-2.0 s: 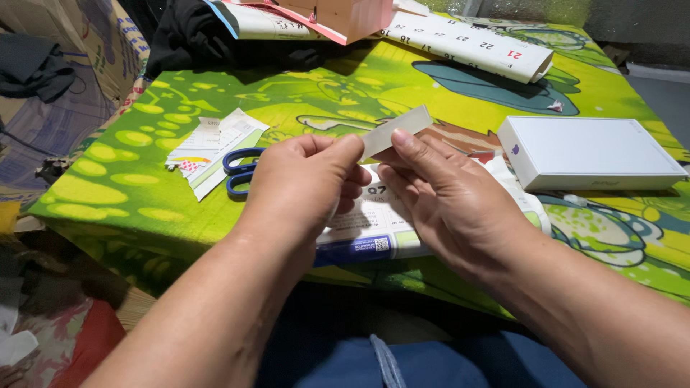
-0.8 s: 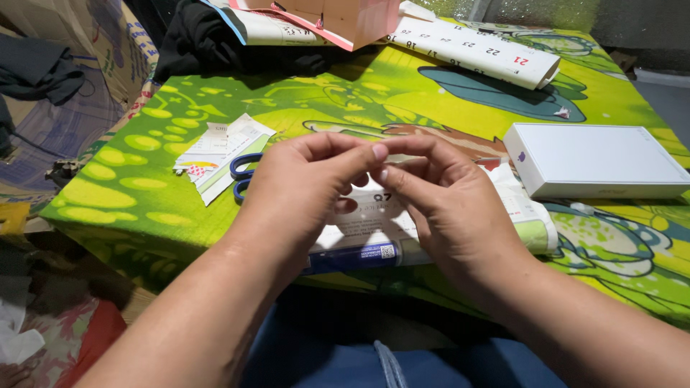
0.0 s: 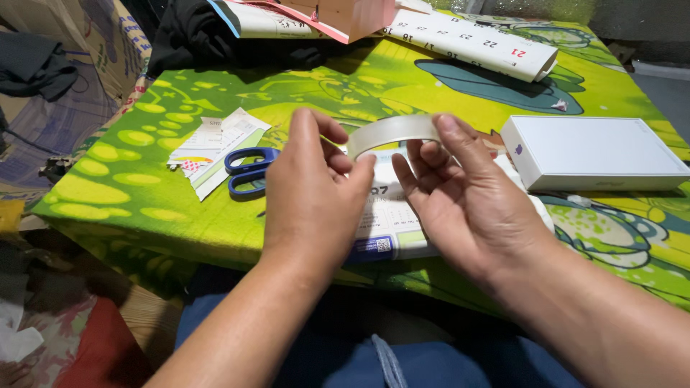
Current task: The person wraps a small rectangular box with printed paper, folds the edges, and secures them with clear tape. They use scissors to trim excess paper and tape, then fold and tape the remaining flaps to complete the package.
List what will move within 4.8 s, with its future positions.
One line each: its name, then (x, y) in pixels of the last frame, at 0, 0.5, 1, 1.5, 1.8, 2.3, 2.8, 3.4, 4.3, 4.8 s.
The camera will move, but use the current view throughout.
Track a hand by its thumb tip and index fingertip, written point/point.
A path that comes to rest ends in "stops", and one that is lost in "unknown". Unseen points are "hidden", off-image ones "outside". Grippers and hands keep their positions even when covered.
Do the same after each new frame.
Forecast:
roll of clear tape: (392, 140) (365, 133) (365, 129) (349, 137) (344, 136) (314, 161) (314, 137) (285, 139) (246, 175) (251, 178)
left hand: (371, 161)/(337, 140) (347, 135)/(318, 104) (359, 111)/(340, 122) (346, 112)/(345, 145) (349, 116)/(343, 140) (320, 175)/(300, 171) (283, 112)/(301, 109) (298, 99)/(300, 105) (291, 163)/(262, 156) (296, 176)/(264, 165)
right hand: (447, 123)/(455, 133) (448, 125)/(442, 130) (437, 130)/(439, 136) (421, 134)/(421, 133) (414, 137)/(413, 136) (417, 137)/(418, 138) (412, 138)/(414, 146) (408, 146)/(421, 151) (388, 166)/(397, 170) (374, 188)/(395, 194)

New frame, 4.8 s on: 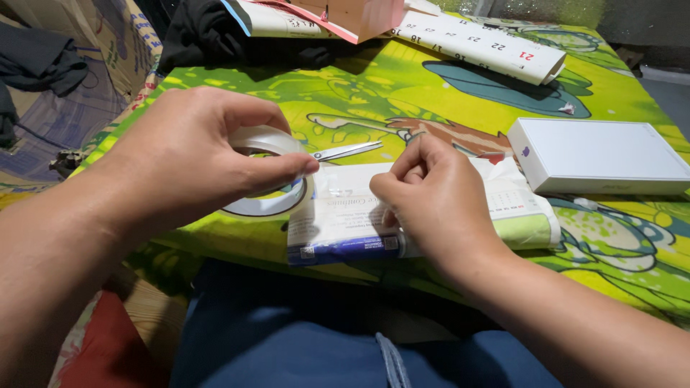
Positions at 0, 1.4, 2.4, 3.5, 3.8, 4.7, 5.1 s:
roll of clear tape: (259, 170) (258, 173) (240, 189) (233, 186) (233, 187) (252, 183) (260, 172)
left hand: (303, 169)/(272, 157) (307, 173)/(274, 161) (263, 178)/(258, 177) (259, 183)/(248, 177) (267, 179)/(247, 182) (283, 174)/(271, 171) (285, 152)/(279, 161)
right hand: (380, 182)/(401, 189) (396, 195)/(373, 175) (337, 217)/(303, 201) (328, 227)/(292, 212) (326, 227)/(290, 213) (359, 264)/(326, 138) (361, 251)/(329, 142)

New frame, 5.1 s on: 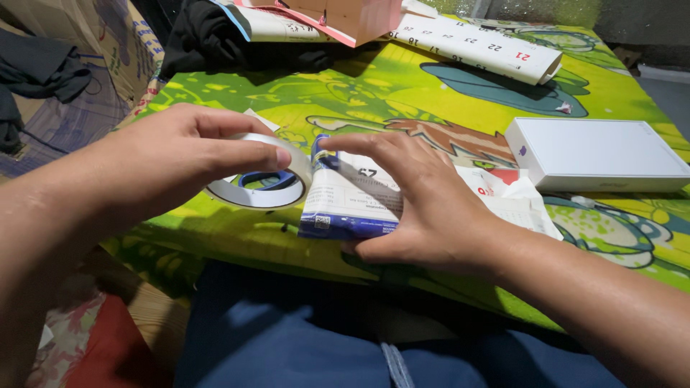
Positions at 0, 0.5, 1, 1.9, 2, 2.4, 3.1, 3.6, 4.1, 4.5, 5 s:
roll of clear tape: (259, 174) (262, 170) (265, 174) (259, 173) (259, 173) (261, 172) (294, 151) (346, 120) (350, 115) (355, 105) (365, 110)
box wrapped in printed calendar paper: (415, 200) (414, 195) (415, 196) (411, 193) (412, 193) (412, 192) (435, 185) (467, 184) (467, 189) (471, 187) (473, 186)
blue-handled scissors: (282, 178) (282, 178) (282, 178) (282, 178) (282, 178) (282, 178) (282, 178) (297, 163) (294, 168) (273, 169) (279, 173)
left hand: (283, 154)/(277, 163) (273, 149)/(285, 155) (271, 154)/(281, 155) (250, 134)/(284, 144) (252, 134)/(282, 139) (253, 133)/(283, 135) (246, 129)/(252, 140) (287, 179)/(278, 162) (272, 188)/(272, 163) (262, 171)/(262, 196) (258, 193)/(275, 187)
right hand: (359, 250)/(326, 143) (361, 246)/(332, 154) (362, 246)/(331, 152) (352, 244)/(332, 151) (345, 247)/(330, 152) (340, 234)/(346, 128) (365, 214)/(392, 111) (390, 186)/(443, 103) (390, 181)/(451, 103) (393, 175)/(455, 101) (393, 170)/(462, 103)

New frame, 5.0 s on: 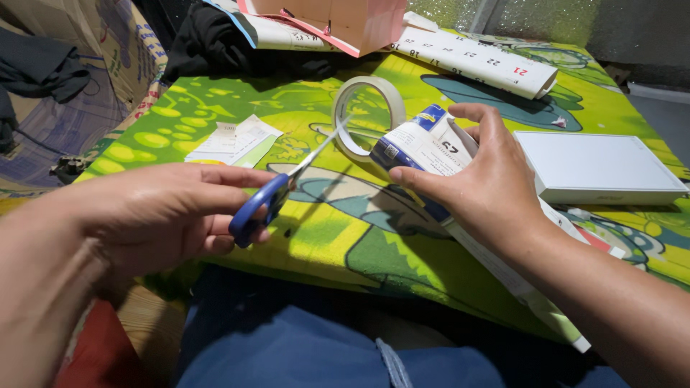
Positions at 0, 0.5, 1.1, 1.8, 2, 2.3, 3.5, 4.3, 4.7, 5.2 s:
roll of clear tape: (369, 119) (366, 123) (365, 121) (360, 113) (354, 121) (349, 109) (241, 73) stops
box wrapped in printed calendar paper: (474, 194) (472, 196) (471, 198) (466, 195) (463, 195) (462, 197) (460, 199) (455, 197) stops
blue-handled scissors: (291, 178) (312, 179) (347, 162) (359, 151) (355, 153) (352, 160) (330, 189) (265, 182) stops
left hand: (263, 198)/(279, 192) (277, 204)/(291, 208) (313, 188)/(325, 195) (333, 176)/(334, 184) (354, 179)/(332, 187) (348, 189)/(330, 193) (309, 188)/(296, 171) (367, 129)/(363, 145) (388, 129)/(379, 141) (379, 125)/(385, 134)
right hand: (397, 178)/(464, 113) (395, 184)/(455, 119) (393, 187)/(451, 121) (394, 193)/(409, 135) (392, 195)/(405, 136) (390, 197)/(399, 139) (386, 200)/(398, 141) (386, 212)/(399, 139) (387, 210)/(405, 137) (390, 206)/(408, 137)

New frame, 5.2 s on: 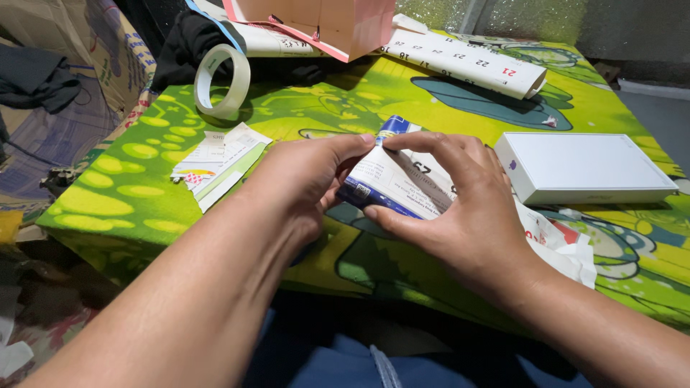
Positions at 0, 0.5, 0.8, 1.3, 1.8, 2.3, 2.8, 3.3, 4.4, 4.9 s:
box wrapped in printed calendar paper: (444, 200) (443, 200) (442, 204) (444, 202) (444, 199) (444, 201) (444, 206) (439, 206) (410, 201) (418, 203)
left hand: (367, 132)/(373, 140) (359, 129)/(369, 135) (363, 137)/(377, 141) (368, 139)/(383, 143) (366, 138)/(384, 140) (357, 133)/(385, 144) (362, 146)/(394, 148) (381, 179)/(389, 177) (397, 214)/(376, 175) (401, 207)/(394, 179)
right hand: (378, 215)/(395, 145) (378, 214)/(398, 145) (372, 221)/(392, 152) (377, 218)/(394, 148) (378, 218)/(395, 146) (375, 222)/(391, 150) (372, 226)/(394, 139) (376, 222)/(422, 99) (445, 224)/(444, 181) (456, 199)/(439, 187)

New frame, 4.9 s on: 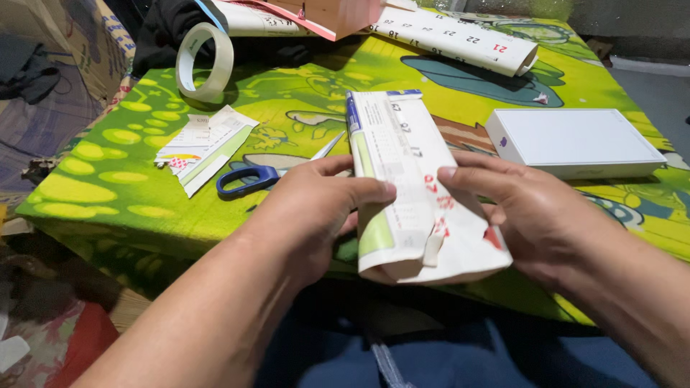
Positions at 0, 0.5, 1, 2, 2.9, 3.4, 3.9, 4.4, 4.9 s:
box wrapped in printed calendar paper: (412, 185) (402, 174) (401, 167) (396, 167) (396, 175) (391, 164) (385, 165) (389, 160) (389, 154)
left hand: (395, 189)/(387, 162) (382, 190)/(375, 176) (381, 190)/(383, 185) (371, 190)/(345, 177) (376, 209)/(346, 198) (363, 200)/(368, 193) (361, 203)/(350, 191) (355, 204)/(346, 202) (364, 211)/(354, 186)
right hand: (450, 180)/(433, 170) (432, 189)/(420, 190) (424, 197)/(426, 184) (440, 197)/(451, 215) (420, 204)/(452, 224) (417, 197)/(442, 195) (402, 207)/(394, 197) (378, 220)/(381, 222) (386, 214)/(392, 213)

